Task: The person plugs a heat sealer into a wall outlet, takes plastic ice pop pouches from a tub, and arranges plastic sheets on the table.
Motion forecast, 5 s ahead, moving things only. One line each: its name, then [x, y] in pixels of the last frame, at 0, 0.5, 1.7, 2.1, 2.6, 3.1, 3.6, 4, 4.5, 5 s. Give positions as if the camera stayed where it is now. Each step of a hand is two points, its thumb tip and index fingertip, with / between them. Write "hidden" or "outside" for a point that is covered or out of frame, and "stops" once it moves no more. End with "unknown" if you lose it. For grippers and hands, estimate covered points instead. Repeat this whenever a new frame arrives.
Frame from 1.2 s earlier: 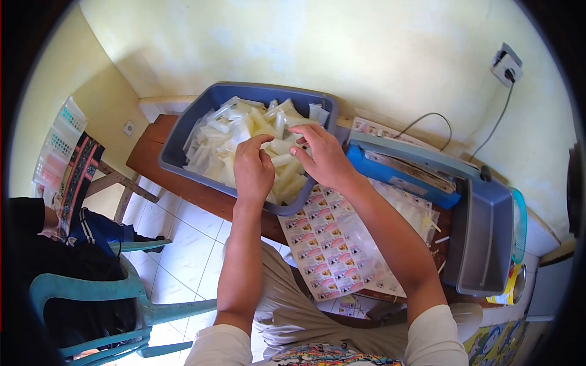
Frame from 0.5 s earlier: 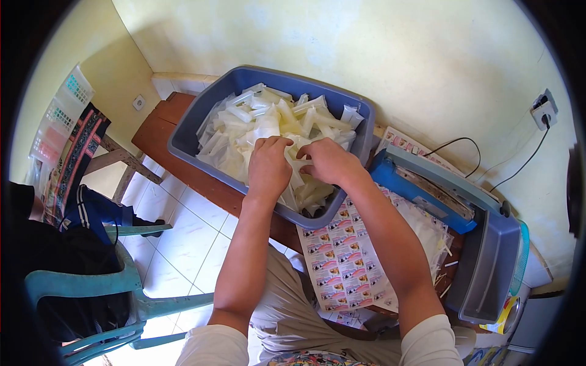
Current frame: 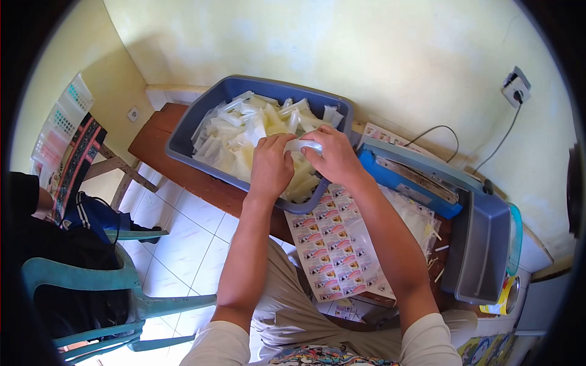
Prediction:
small whitish ice pop pouch: [304, 145] [397, 209] [402, 249] [388, 247] [384, 242] hidden hidden hidden hidden hidden
large clear plastic bag with pouches: [401, 224] [401, 224] [400, 237] [398, 233] [395, 230] [393, 229] [401, 234] stops
left hand: [282, 153]/[292, 139] [380, 205]/[393, 195] [387, 239]/[389, 233] [383, 241]/[386, 234] [373, 245]/[380, 235] [373, 245]/[382, 228] [385, 245]/[391, 230] [381, 240]/[389, 230] [395, 245]/[399, 234] [383, 243]/[402, 234]
right hand: [306, 150]/[305, 140] [392, 214]/[397, 202] [399, 255]/[405, 246] [381, 252]/[390, 241] [378, 250]/[392, 239] [385, 250]/[399, 233] [407, 258]/[416, 241] [411, 253]/[417, 242] [408, 251]/[417, 239] [415, 256]/[418, 241]

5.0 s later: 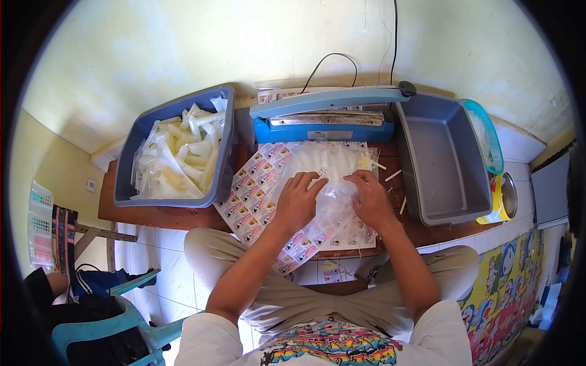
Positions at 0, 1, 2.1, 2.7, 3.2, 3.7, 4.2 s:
left hand: [311, 198]/[325, 181] [323, 197]/[321, 169] [324, 185]/[327, 163] [325, 185]/[307, 156] [315, 220]/[303, 179] [303, 214]/[306, 199] [298, 214]/[300, 208]
right hand: [356, 196]/[349, 180] [338, 193]/[341, 166] [341, 184]/[337, 164] [339, 181]/[351, 152] [360, 206]/[354, 179] [362, 210]/[353, 194] [362, 202]/[362, 195]

